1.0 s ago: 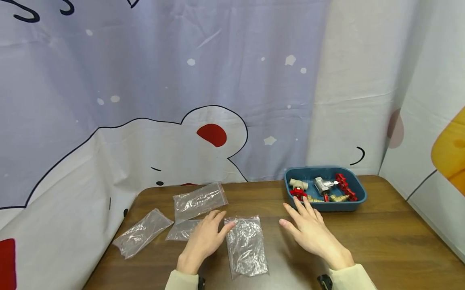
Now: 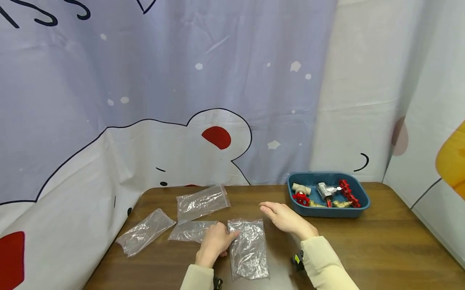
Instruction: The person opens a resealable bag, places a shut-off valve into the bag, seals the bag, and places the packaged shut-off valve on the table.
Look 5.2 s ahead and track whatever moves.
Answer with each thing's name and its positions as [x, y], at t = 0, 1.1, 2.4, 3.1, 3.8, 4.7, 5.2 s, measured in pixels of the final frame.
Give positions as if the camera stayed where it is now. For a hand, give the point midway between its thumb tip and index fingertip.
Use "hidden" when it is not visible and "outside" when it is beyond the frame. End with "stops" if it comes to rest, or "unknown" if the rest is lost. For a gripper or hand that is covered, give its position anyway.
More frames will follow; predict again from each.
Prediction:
clear resealable plastic bag: [248, 249] [251, 238] [256, 217] [259, 216] [253, 218] [256, 224] [256, 221]
left hand: [234, 237] [243, 221] [248, 195] [255, 203] [245, 209] [245, 218] [248, 214]

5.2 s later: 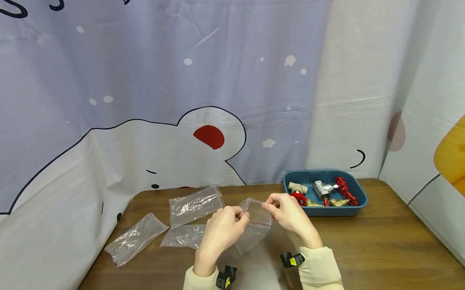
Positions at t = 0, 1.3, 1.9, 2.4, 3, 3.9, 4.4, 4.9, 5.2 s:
right hand: [263, 207] [261, 208] [261, 200] [270, 196] [297, 189] [320, 194] stops

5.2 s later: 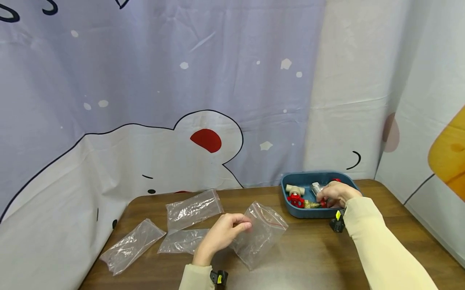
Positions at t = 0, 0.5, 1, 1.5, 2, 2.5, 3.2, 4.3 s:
brass shut-off valve with red handwheel: [315, 205] [315, 197] [315, 188] [306, 183] [289, 189] [270, 206] [261, 216] [258, 225]
right hand: [317, 199] [316, 190] [315, 179] [305, 171] [289, 177] [273, 193] [261, 205] [255, 215]

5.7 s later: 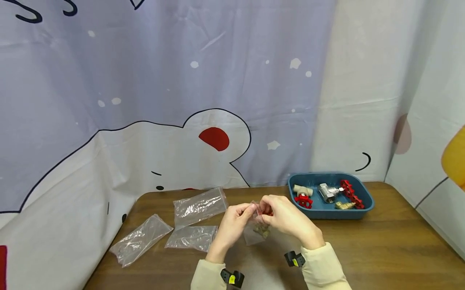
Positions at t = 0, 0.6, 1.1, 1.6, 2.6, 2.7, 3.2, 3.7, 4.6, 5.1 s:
clear resealable plastic bag: [255, 226] [253, 219] [251, 218] [253, 218] [263, 225] [264, 224] [265, 224] [266, 224] [264, 228] [265, 228]
brass shut-off valve with red handwheel: [262, 226] [257, 223] [254, 222] [256, 223] [271, 234] stops
left hand: [257, 208] [251, 202] [246, 201] [246, 201] [248, 209] [247, 207] [246, 206] [247, 207] stops
right hand: [258, 214] [264, 209] [268, 225] [269, 220] [282, 208] [282, 207] [283, 208] [284, 208] [251, 208] [250, 210]

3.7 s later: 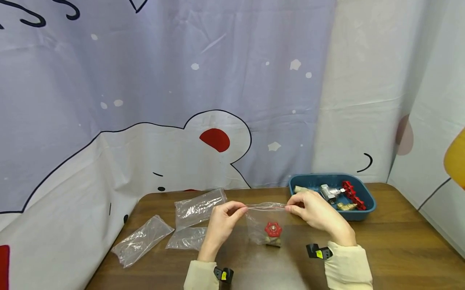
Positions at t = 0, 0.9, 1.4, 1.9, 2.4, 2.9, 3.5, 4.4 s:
right hand: [285, 209] [251, 209] [250, 211] [251, 212] [254, 213] [255, 213] [259, 213] [263, 214]

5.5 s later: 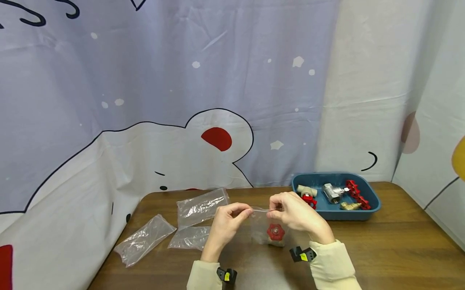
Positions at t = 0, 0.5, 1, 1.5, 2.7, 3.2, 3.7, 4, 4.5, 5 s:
right hand: [270, 215] [271, 218] [273, 215] [277, 219] [279, 214] [283, 214] [283, 214] [287, 215] [287, 213] [291, 214]

